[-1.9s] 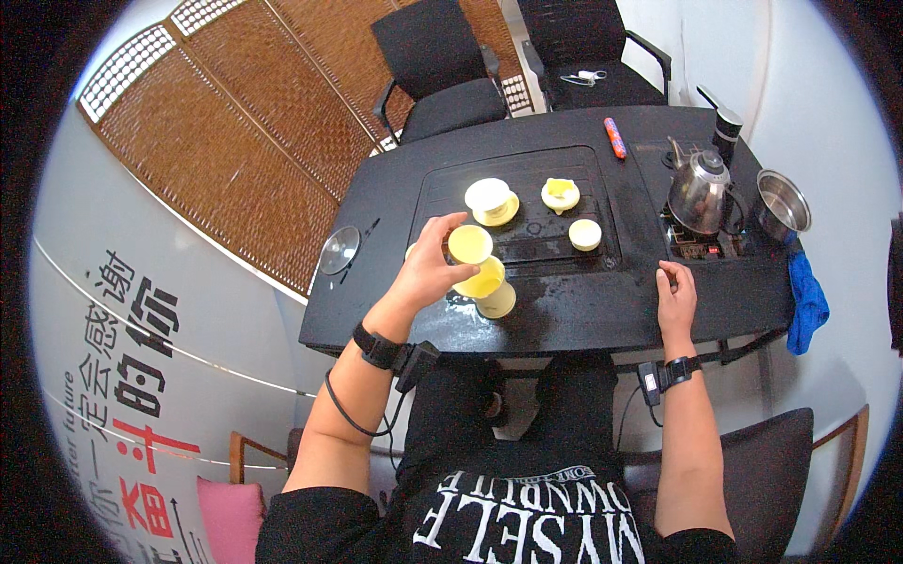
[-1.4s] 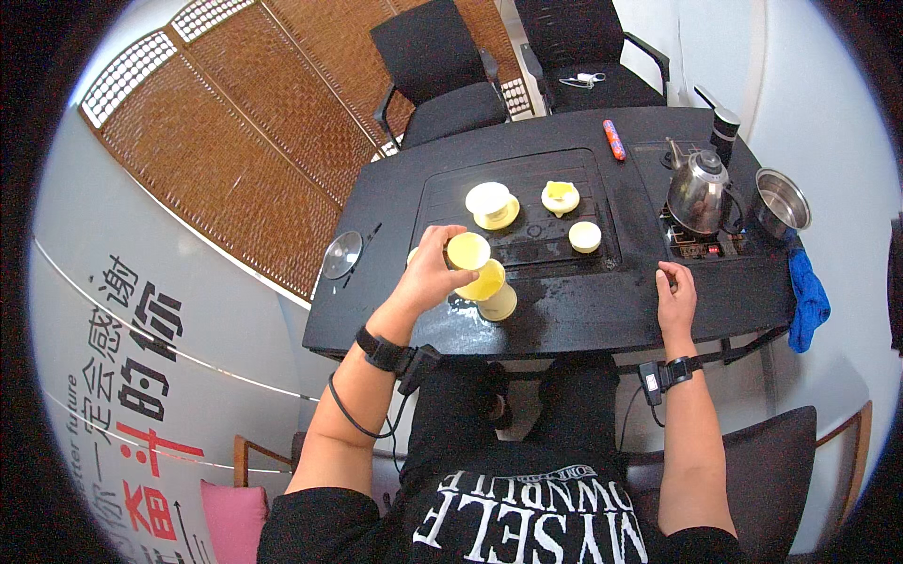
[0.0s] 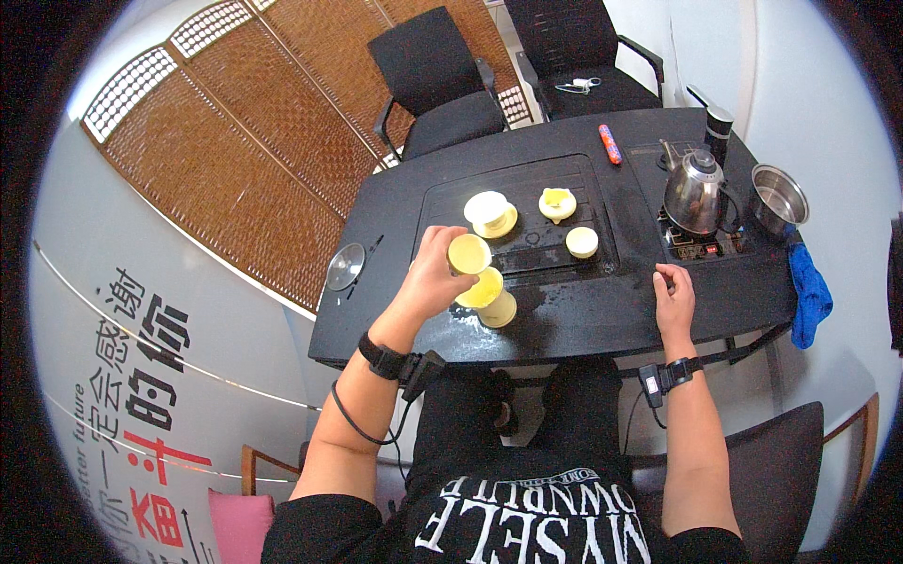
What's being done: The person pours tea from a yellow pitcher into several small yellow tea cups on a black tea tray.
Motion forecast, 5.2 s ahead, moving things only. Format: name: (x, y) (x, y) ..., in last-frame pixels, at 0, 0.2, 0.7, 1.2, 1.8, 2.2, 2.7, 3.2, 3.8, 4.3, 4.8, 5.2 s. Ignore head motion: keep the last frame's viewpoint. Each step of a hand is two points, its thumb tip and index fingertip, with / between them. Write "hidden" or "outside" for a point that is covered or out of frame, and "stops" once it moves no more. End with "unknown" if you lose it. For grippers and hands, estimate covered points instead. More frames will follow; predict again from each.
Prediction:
small yellow tea cup: (468, 254) (468, 254) (469, 253) (470, 253) (468, 252) (467, 251) (466, 250) (477, 258) (495, 227) (524, 244) (520, 252) (520, 252)
left hand: (473, 279)/(465, 234) (470, 277)/(463, 235) (469, 276)/(465, 232) (468, 276)/(464, 230) (464, 273)/(462, 228) (461, 272)/(462, 226) (458, 270)/(463, 226) (457, 268)/(477, 236) (502, 241)/(467, 206) (531, 257)/(494, 233) (534, 262)/(496, 238) (588, 261)/(551, 220)

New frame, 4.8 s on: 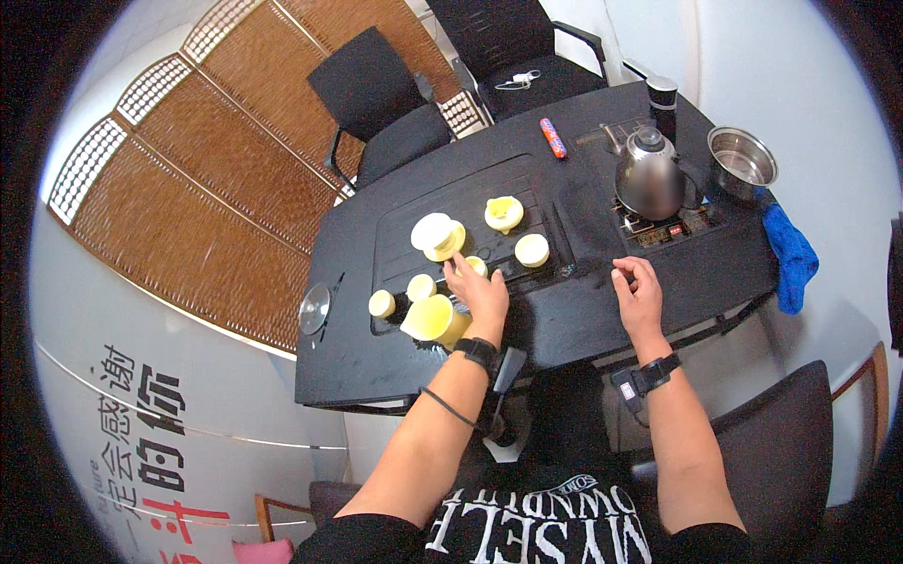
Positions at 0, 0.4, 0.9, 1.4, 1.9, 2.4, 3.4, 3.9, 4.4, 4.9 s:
small yellow tea cup: (532, 251) (532, 251) (530, 254) (499, 245) (410, 282) (393, 298) (409, 298) stops
left hand: (493, 276)/(450, 258) (547, 266)/(502, 230) (547, 264)/(510, 233) (525, 258)/(484, 219) (438, 294)/(412, 256) (418, 311)/(398, 276) (423, 316)/(402, 277) (424, 316)/(405, 281) unknown

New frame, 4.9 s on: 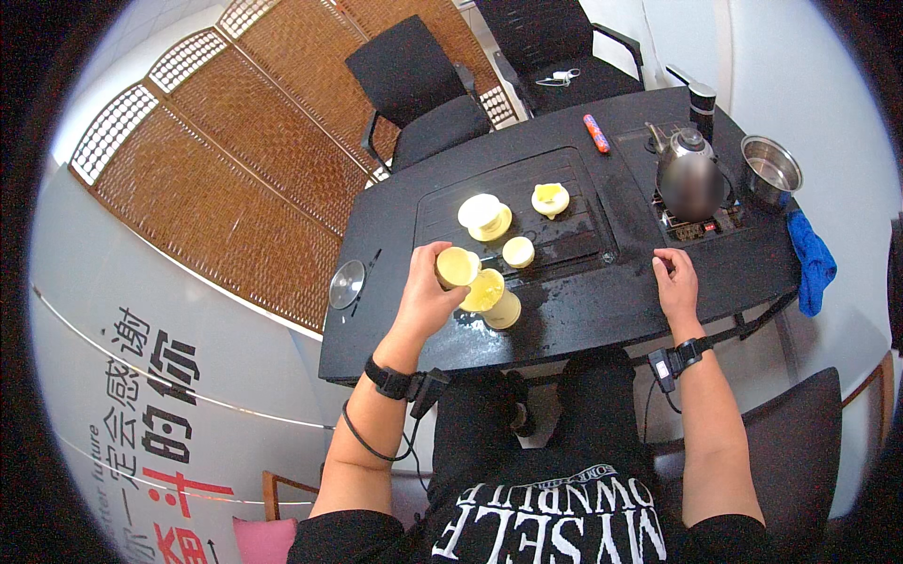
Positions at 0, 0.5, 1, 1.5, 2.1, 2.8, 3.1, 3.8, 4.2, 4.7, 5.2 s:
small yellow tea cup: (457, 266) (454, 265) (454, 266) (462, 267) (476, 264) (559, 240) (568, 242) (588, 235) stops
left hand: (464, 288)/(448, 249) (461, 286)/(447, 244) (459, 286)/(447, 244) (457, 288)/(459, 243) (458, 285)/(474, 255) (573, 249)/(541, 224) (581, 252)/(555, 228) (592, 237)/(574, 199) (421, 252)/(421, 248) (370, 312)/(380, 321) (385, 308)/(385, 313)

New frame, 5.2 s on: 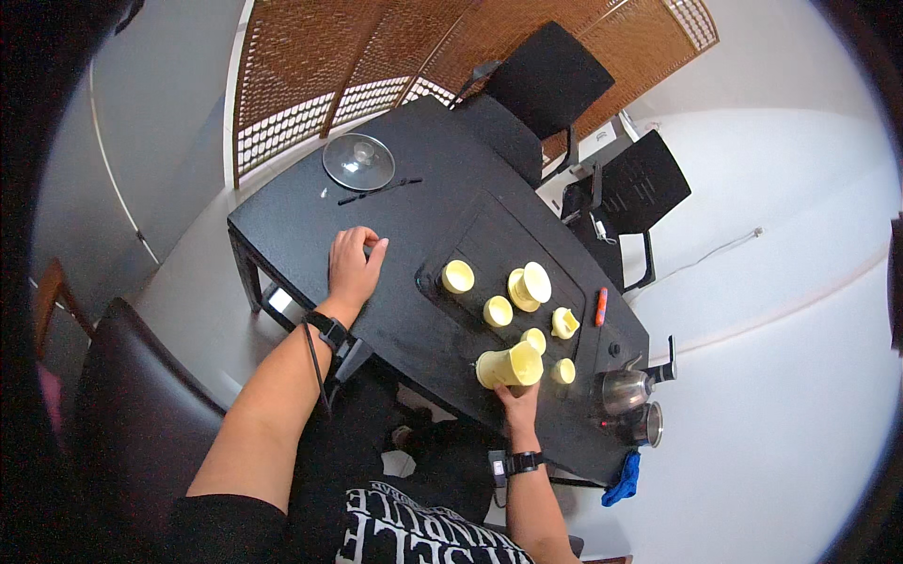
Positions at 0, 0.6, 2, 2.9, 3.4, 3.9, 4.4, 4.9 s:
yellow pitcher: (509, 367) (512, 368) (613, 399) (610, 400) (618, 391) (620, 386) stops
right hand: (493, 385)/(525, 361) (494, 379)/(523, 361) (588, 402)/(618, 395) (582, 405)/(613, 395) (591, 398)/(621, 385) (593, 395)/(622, 380) stops

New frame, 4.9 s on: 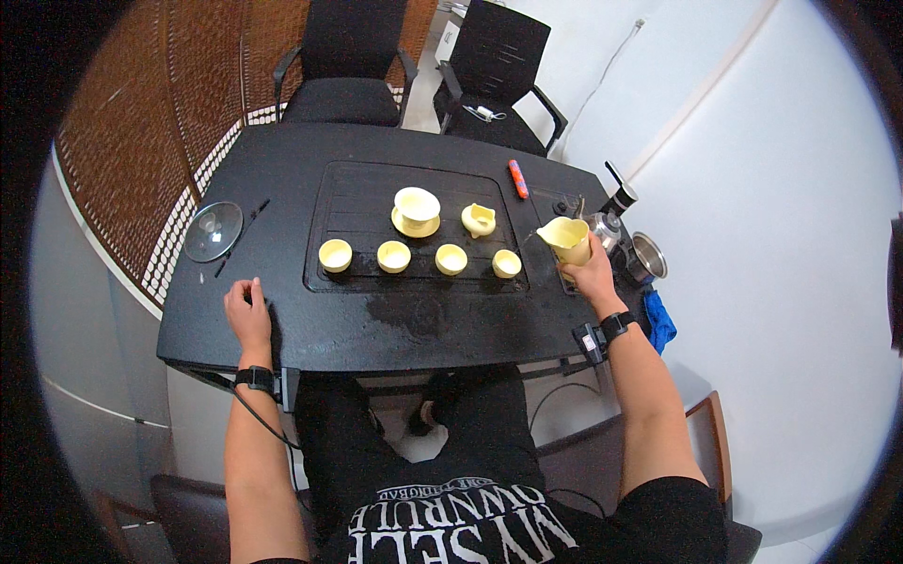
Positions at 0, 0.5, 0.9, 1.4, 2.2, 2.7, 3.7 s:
yellow pitcher: (569, 241) (572, 242) (572, 242) (570, 243) (569, 247) (566, 247) (529, 229)
right hand: (560, 268)/(581, 231) (567, 269)/(587, 232) (568, 268)/(586, 233) (567, 269)/(585, 233) (564, 272)/(582, 236) (561, 271)/(579, 235) (523, 258)/(542, 217)

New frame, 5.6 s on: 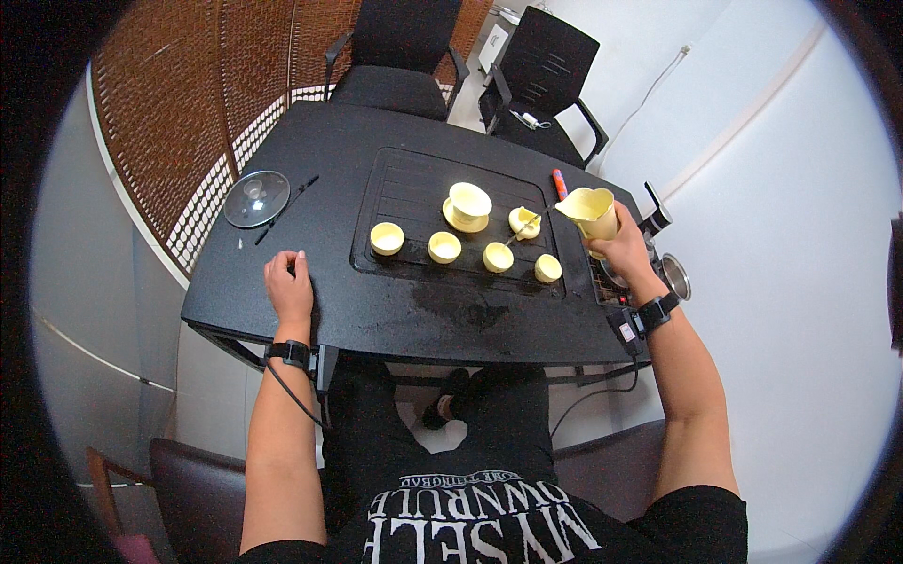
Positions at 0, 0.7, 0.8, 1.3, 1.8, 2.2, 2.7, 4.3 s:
yellow pitcher: hidden (586, 221) (583, 224) (564, 227) (531, 211) (523, 206) (532, 194) (548, 189)

